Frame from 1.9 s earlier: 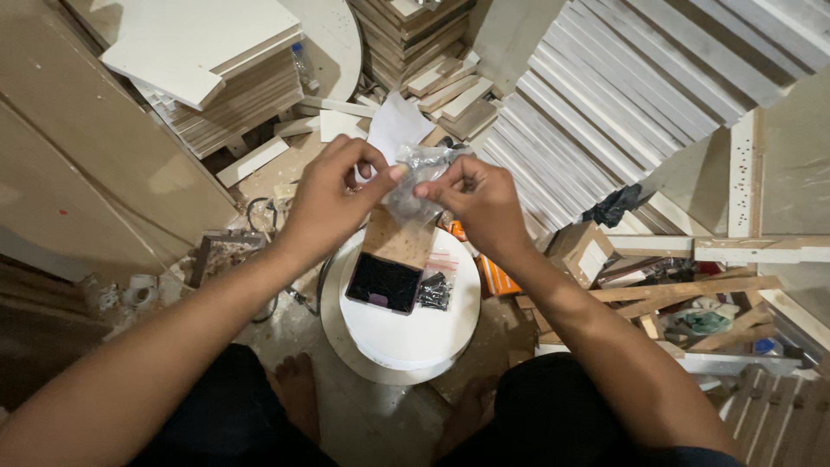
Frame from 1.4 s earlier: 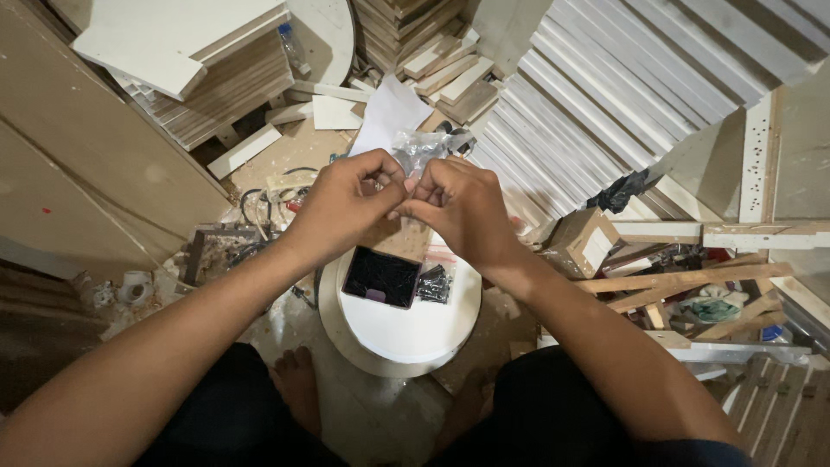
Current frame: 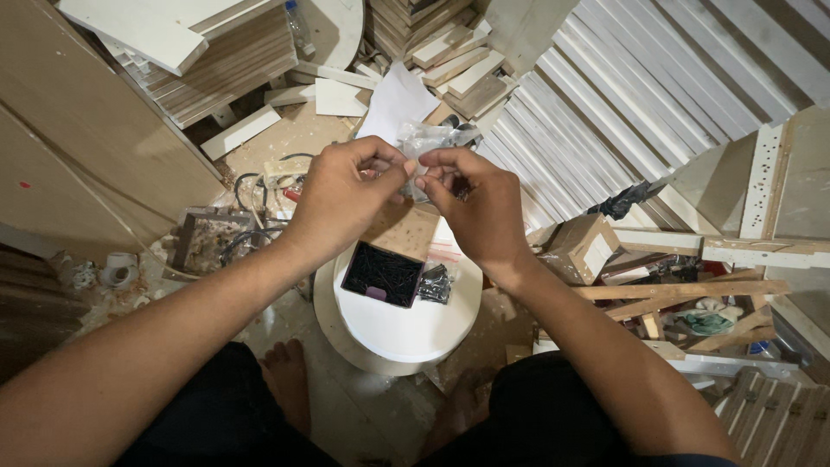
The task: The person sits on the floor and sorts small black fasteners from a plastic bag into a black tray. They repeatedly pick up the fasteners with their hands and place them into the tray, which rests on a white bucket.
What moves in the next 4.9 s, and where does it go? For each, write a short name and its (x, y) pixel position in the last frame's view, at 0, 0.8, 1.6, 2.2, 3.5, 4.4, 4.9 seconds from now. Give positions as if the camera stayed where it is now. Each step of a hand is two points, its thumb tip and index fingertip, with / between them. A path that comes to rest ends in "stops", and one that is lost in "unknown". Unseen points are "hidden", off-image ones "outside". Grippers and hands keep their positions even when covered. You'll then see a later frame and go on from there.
small clear zip bag: (415, 179) (414, 177) (409, 151) (412, 166) (394, 183) (400, 213) (416, 199)
left hand: (402, 171)/(411, 166) (403, 173)/(419, 176) (408, 154)/(413, 152) (413, 157)/(410, 164) (387, 168)/(406, 159) (401, 221)/(415, 217) (413, 215)/(417, 188)
right hand: (419, 182)/(422, 164) (407, 191)/(423, 187) (405, 181)/(419, 164) (402, 185)/(417, 172) (398, 226)/(401, 217) (403, 247)/(414, 237) (419, 234)/(399, 222)

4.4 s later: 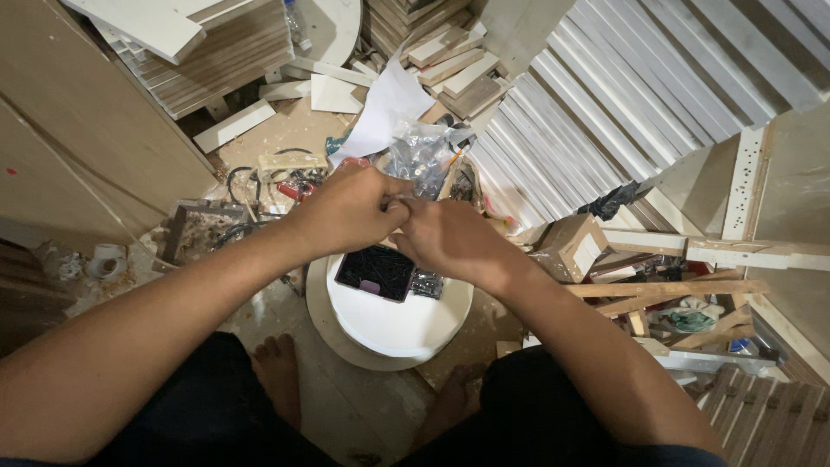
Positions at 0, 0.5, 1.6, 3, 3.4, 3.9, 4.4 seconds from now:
small clear zip bag: (396, 204) (412, 188) (347, 165) (359, 167) (362, 169) (361, 173) (392, 178)
left hand: (396, 210)/(410, 208) (408, 205)/(413, 178) (362, 192)/(367, 172) (380, 187)/(388, 158) (383, 194)/(391, 164) (378, 198)/(388, 169) (403, 205)/(413, 172)
right hand: (397, 237)/(408, 228) (414, 222)/(395, 211) (392, 254)/(383, 242) (380, 256)/(377, 257) (382, 273)/(381, 265) (400, 214)/(385, 201) (427, 174)/(425, 154)

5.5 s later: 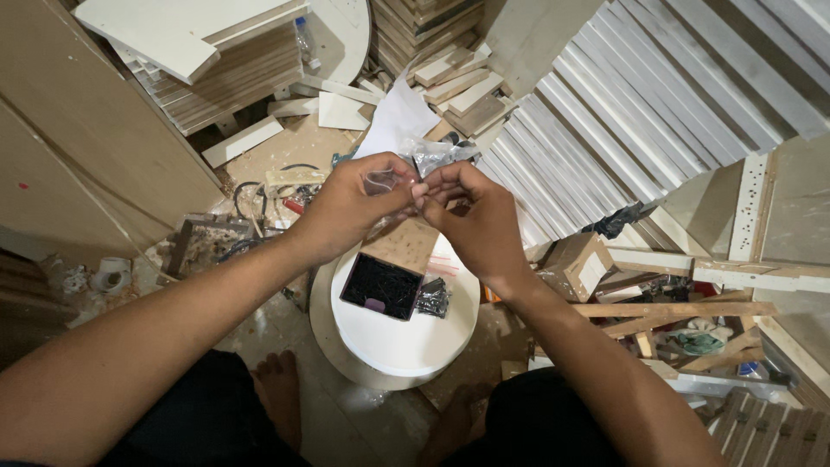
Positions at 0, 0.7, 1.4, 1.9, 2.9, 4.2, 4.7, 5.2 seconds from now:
small clear zip bag: (384, 184) (388, 201) (404, 204) (390, 194) (379, 187) (401, 200) (401, 201) (375, 191)
pinch of black screws: (419, 180) (460, 169) (427, 187) hidden hidden hidden hidden hidden
left hand: (417, 190)/(419, 182) (407, 222)/(409, 204) (421, 228)/(423, 194) (416, 219)/(411, 186) (407, 202)/(391, 170) (423, 227)/(418, 185) (426, 228)/(419, 187) (395, 210)/(388, 172)
right hand: (420, 205)/(424, 185) (446, 181)/(439, 173) (446, 184)/(433, 170) (444, 181)/(437, 171) (377, 302)/(370, 295) (464, 170)/(469, 156) (463, 170)/(456, 156) (387, 298)/(384, 275)

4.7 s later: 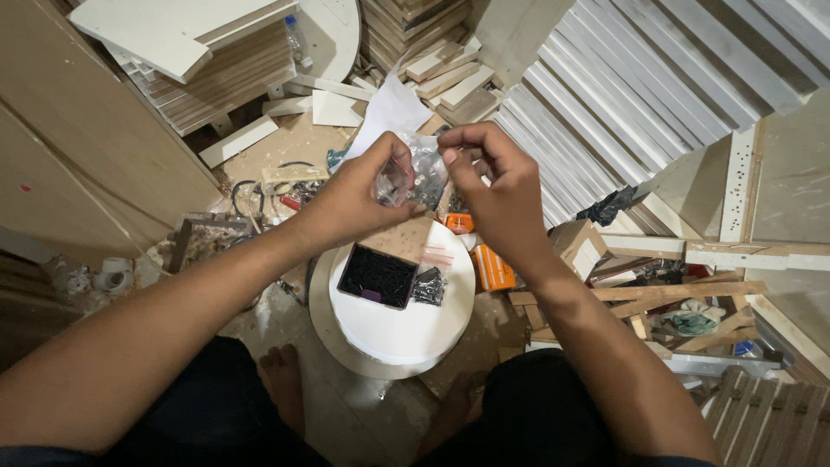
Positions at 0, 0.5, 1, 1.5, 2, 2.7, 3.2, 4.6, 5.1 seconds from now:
small clear zip bag: (392, 185) (368, 178) (360, 172) (353, 171) (372, 188) (363, 212) (375, 190) (362, 159) (356, 168)
left hand: (417, 211)/(409, 171) (387, 196)/(379, 159) (378, 195)/(371, 158) (377, 195)/(365, 162) (399, 216)/(404, 196) (386, 232)/(393, 214) (402, 212)/(398, 195) (388, 173)/(377, 151) (383, 190)/(374, 163)
right hand: (450, 151)/(442, 138) (385, 286)/(381, 264) (386, 281)/(382, 267) (388, 222)/(395, 228) (413, 196)/(405, 196) (399, 209)/(390, 233) (404, 182)/(407, 196) (393, 265)/(396, 257) (386, 278)/(384, 270)

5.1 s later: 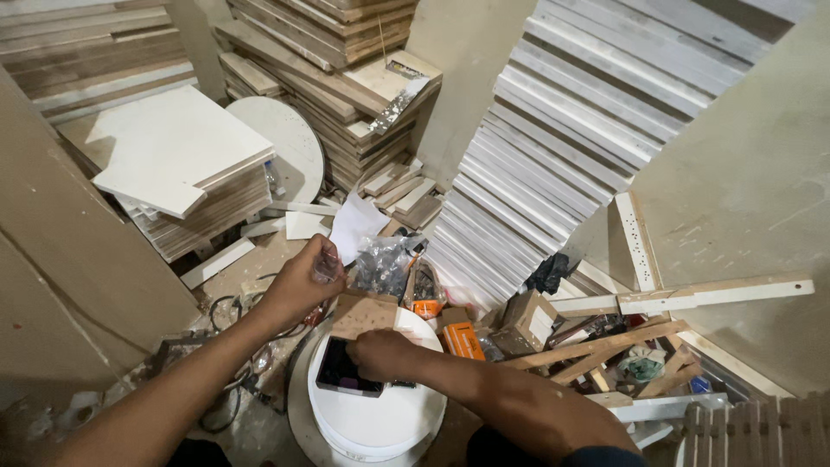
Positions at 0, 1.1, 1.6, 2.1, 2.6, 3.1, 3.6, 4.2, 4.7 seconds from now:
small clear zip bag: (326, 269) (355, 277) (341, 258) (339, 254) (319, 241) (311, 252) (312, 253) (319, 243) (321, 249)
pinch of black screws: hidden (366, 259) (374, 237) (370, 232) hidden hidden hidden hidden hidden
left hand: (349, 284)/(340, 263) (372, 296)/(365, 273) (365, 266)/(348, 244) (363, 265)/(349, 242) (350, 252)/(328, 234) (319, 238)/(343, 218) (318, 237)/(337, 216) (348, 254)/(338, 228) (346, 261)/(333, 235)
right hand: (360, 368)/(358, 361) (372, 259)/(371, 250) (386, 234)/(388, 228) (371, 234)/(368, 229) (358, 371)/(351, 361) (359, 374)/(358, 370) (352, 380)/(350, 376) (351, 373)/(350, 368) (360, 288)/(359, 291)

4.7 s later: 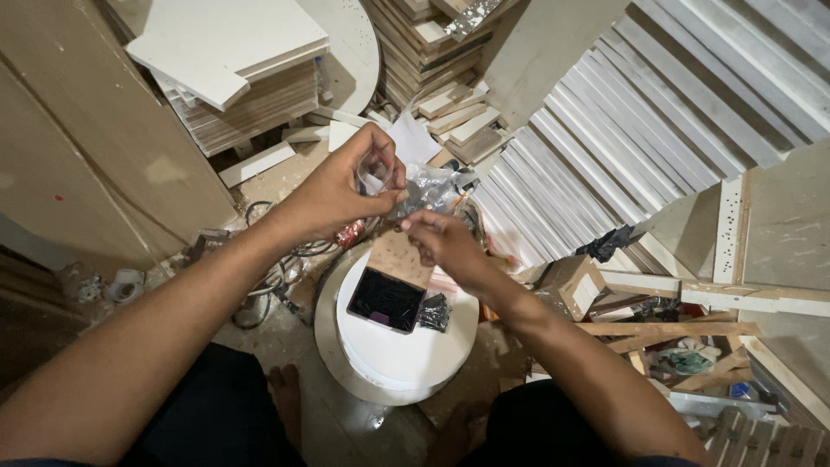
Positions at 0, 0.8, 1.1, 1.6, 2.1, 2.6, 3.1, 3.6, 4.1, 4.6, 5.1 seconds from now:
small clear zip bag: (375, 178) (410, 216) (409, 217) (391, 217) (372, 210) (385, 190) (380, 189) (379, 193) (386, 194) (405, 218) (375, 181)
pinch of black screws: (401, 227) (423, 200) (412, 200) hidden hidden hidden hidden hidden hidden hidden hidden
pinch of black screws: hidden hidden hidden hidden hidden hidden hidden hidden (421, 208) (409, 203) (378, 189)
left hand: (402, 198)/(392, 163) (424, 238)/(426, 202) (423, 241)/(430, 202) (422, 208)/(416, 187) (399, 196)/(387, 182) (410, 217)/(410, 174) (404, 212)/(399, 175) (402, 215)/(398, 179) (405, 218)/(408, 179) (428, 241)/(448, 198) (382, 163)/(427, 134)
right hand: (407, 227)/(406, 229) (432, 200)/(427, 185) (417, 205)/(420, 189) (427, 235)/(425, 229) (393, 302)/(392, 293) (390, 309)/(392, 300) (393, 304)/(396, 298) (389, 304)/(394, 299) (432, 214)/(426, 197) (429, 184)/(432, 163) (423, 225)/(418, 217)

